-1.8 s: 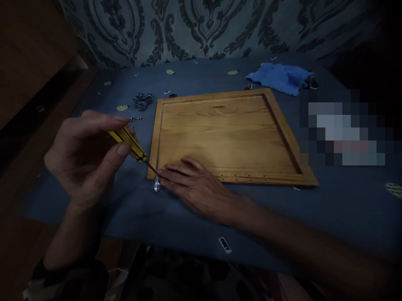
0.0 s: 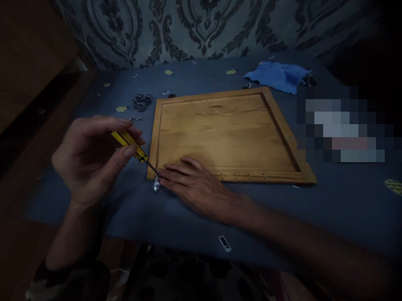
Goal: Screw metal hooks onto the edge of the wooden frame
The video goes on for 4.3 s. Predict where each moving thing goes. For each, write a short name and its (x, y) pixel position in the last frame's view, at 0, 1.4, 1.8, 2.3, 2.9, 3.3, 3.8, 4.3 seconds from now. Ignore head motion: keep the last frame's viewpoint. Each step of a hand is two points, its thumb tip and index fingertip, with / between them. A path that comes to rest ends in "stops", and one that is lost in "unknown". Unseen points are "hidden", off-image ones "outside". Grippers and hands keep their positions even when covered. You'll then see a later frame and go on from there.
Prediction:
left hand: (137, 149)/(123, 123) (147, 157)/(136, 125) (145, 155)/(134, 123) (136, 149)/(122, 118) (137, 149)/(129, 122) (140, 151)/(132, 122) (148, 159)/(130, 124) (148, 161)/(130, 125)

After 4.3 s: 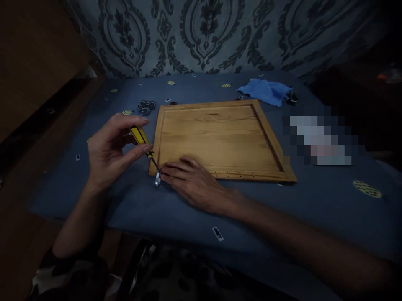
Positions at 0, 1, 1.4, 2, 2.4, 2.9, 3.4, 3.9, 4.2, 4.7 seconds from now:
left hand: (155, 154)/(145, 122) (154, 159)/(147, 122) (146, 144)/(136, 115) (151, 150)/(147, 121) (152, 150)/(146, 121) (143, 142)/(135, 116) (148, 147)/(146, 120) (147, 147)/(149, 121) (151, 152)/(151, 125) (147, 145)/(135, 112)

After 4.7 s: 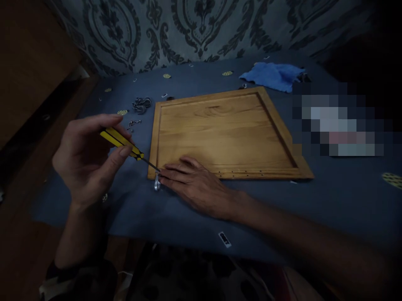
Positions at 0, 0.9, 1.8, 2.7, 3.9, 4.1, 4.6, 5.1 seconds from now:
yellow and black screwdriver: (128, 146) (135, 151) (132, 150) (137, 151) (137, 154) (137, 153) (139, 154) (131, 148)
left hand: (138, 152)/(117, 118) (150, 161)/(133, 125) (142, 152)/(128, 120) (145, 157)/(136, 126) (141, 156)/(139, 130) (142, 157)/(139, 130) (145, 159)/(139, 131) (137, 151)/(119, 121)

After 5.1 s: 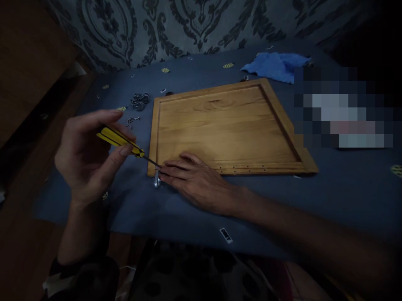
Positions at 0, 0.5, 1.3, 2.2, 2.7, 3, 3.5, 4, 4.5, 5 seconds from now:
yellow and black screwdriver: (126, 144) (131, 147) (132, 148) (131, 148) (131, 148) (133, 152) (122, 148) (133, 150) stops
left hand: (134, 147)/(112, 114) (141, 150)/(130, 119) (142, 152)/(133, 121) (146, 153)/(130, 119) (142, 153)/(133, 124) (139, 156)/(139, 130) (128, 145)/(116, 118) (140, 152)/(136, 124) (145, 157)/(138, 129) (143, 155)/(137, 128)

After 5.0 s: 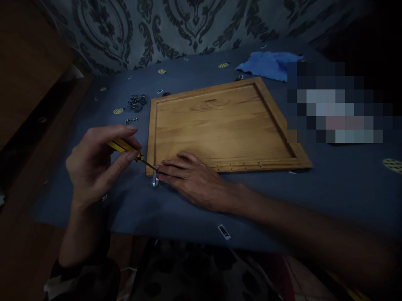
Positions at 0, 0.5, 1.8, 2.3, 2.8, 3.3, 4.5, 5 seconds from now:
yellow and black screwdriver: (130, 150) (127, 151) (120, 148) (128, 148) (129, 150) (132, 151) (129, 148) (131, 147)
left hand: (140, 154)/(133, 127) (132, 153)/(136, 126) (133, 148)/(110, 113) (150, 161)/(125, 119) (144, 155)/(132, 121) (147, 159)/(131, 125) (144, 152)/(125, 117) (146, 157)/(127, 121)

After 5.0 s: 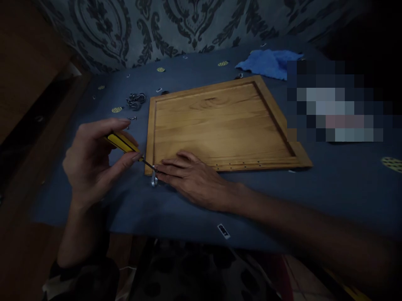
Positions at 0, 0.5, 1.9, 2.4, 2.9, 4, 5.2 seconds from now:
yellow and black screwdriver: (129, 146) (122, 146) (129, 149) (126, 149) (129, 150) (121, 148) (125, 150)
left hand: (145, 156)/(124, 119) (137, 152)/(112, 117) (143, 157)/(129, 122) (141, 153)/(122, 119) (144, 158)/(128, 124) (131, 147)/(121, 119) (135, 153)/(129, 123)

